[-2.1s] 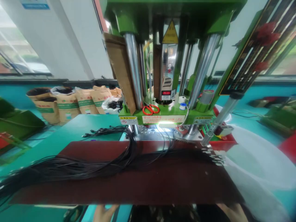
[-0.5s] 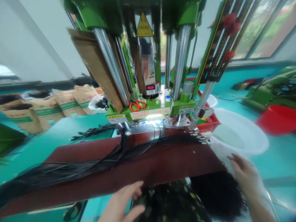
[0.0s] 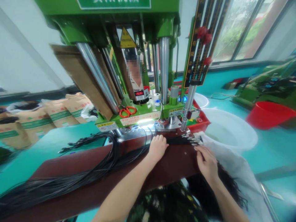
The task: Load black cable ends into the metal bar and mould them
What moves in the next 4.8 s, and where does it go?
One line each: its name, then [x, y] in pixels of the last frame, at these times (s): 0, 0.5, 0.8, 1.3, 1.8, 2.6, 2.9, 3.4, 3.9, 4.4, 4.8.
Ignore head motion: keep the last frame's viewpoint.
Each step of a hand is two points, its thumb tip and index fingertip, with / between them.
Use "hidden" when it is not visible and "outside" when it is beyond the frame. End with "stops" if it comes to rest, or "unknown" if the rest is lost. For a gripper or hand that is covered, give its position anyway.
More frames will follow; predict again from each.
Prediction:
bunch of black cables with bare metal plugs: [170, 141] [167, 134] [166, 131] [167, 133] [171, 135] [178, 137] [178, 138] [177, 139] [177, 149] stops
left hand: [167, 145]/[164, 141] [166, 139]/[163, 138] [164, 137]/[162, 136] [164, 137]/[165, 140] [165, 138]/[169, 139] [167, 140]/[170, 138] [168, 142]/[170, 140] [169, 141]/[170, 142] [167, 145]/[168, 145] [168, 144]/[166, 145] [166, 140]/[167, 142]
right hand: [199, 152]/[195, 148] [199, 153]/[194, 151] [199, 154]/[193, 152] [185, 146]/[184, 140] [179, 132]/[178, 132] [196, 129]/[195, 131] [201, 130]/[200, 136] [200, 131]/[193, 128] [195, 148]/[190, 148] stops

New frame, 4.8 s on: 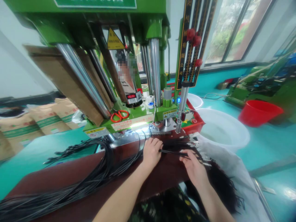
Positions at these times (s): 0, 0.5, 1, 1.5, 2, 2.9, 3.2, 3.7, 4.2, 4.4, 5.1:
bunch of black cables with bare metal plugs: [172, 153] [173, 152] [166, 181] [172, 180] [161, 156] [165, 161] [167, 163] [163, 161] [163, 164] [160, 162] [161, 166]
slotted metal bar: hidden hidden [159, 135] [159, 135] [159, 132] [170, 141] [170, 142] [171, 142] [166, 143] [169, 142] [165, 144]
left hand: [161, 144]/[162, 145] [164, 158]/[167, 158] [166, 187]/[169, 191] [177, 166]/[181, 175] [165, 144]/[166, 150] [176, 152]/[171, 154] [177, 154]/[174, 157] [167, 146]/[169, 152] [173, 151]/[171, 157] [163, 145]/[165, 151] [168, 149]/[164, 155]
right hand: [188, 151]/[186, 151] [190, 140]/[184, 138] [158, 182]/[149, 176] [162, 158]/[153, 151] [162, 133]/[158, 130] [176, 146]/[173, 145] [177, 146]/[173, 143] [178, 147]/[175, 141] [174, 150]/[172, 144] [176, 149]/[174, 143] [174, 152]/[171, 146]

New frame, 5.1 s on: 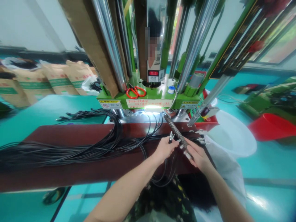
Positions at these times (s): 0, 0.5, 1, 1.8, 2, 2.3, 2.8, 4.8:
bunch of black cables with bare metal plugs: [170, 154] [169, 155] [167, 157] [165, 158] [165, 158] [164, 157] [165, 155] [167, 151]
right hand: [186, 145]/[182, 138] [187, 144]/[183, 138] [186, 146]/[181, 139] [186, 147]/[182, 140] [186, 147]/[182, 141] [186, 147]/[181, 141] [186, 147]/[182, 141] [193, 142]/[191, 136]

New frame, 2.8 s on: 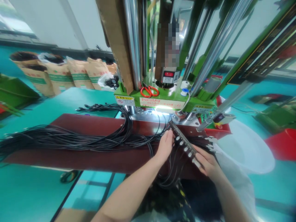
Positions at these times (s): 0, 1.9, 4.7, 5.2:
bunch of black cables with bare metal plugs: [174, 157] [180, 150] [165, 138] [165, 138]
bunch of black cables with moulded plugs: [162, 128] [162, 128] [164, 118] [161, 118]
slotted metal bar: [184, 141] [192, 139] [167, 127] [167, 127]
left hand: [173, 131]/[173, 139] [177, 148]/[177, 148] [165, 111]/[168, 112] [164, 111]/[167, 109]
right hand: [195, 152]/[190, 145] [202, 148]/[200, 141] unknown

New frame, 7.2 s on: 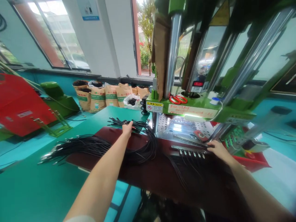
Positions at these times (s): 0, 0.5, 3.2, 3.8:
bunch of black cables with bare metal plugs: [186, 163] [190, 164] [186, 140] [187, 140]
slotted metal bar: [189, 150] [190, 151] [184, 124] [185, 124]
left hand: [133, 120]/[131, 123] [159, 133]/[157, 136] unknown
right hand: [208, 147]/[206, 145] [210, 155]/[200, 151] [192, 127]/[190, 126] [189, 126]/[187, 124]

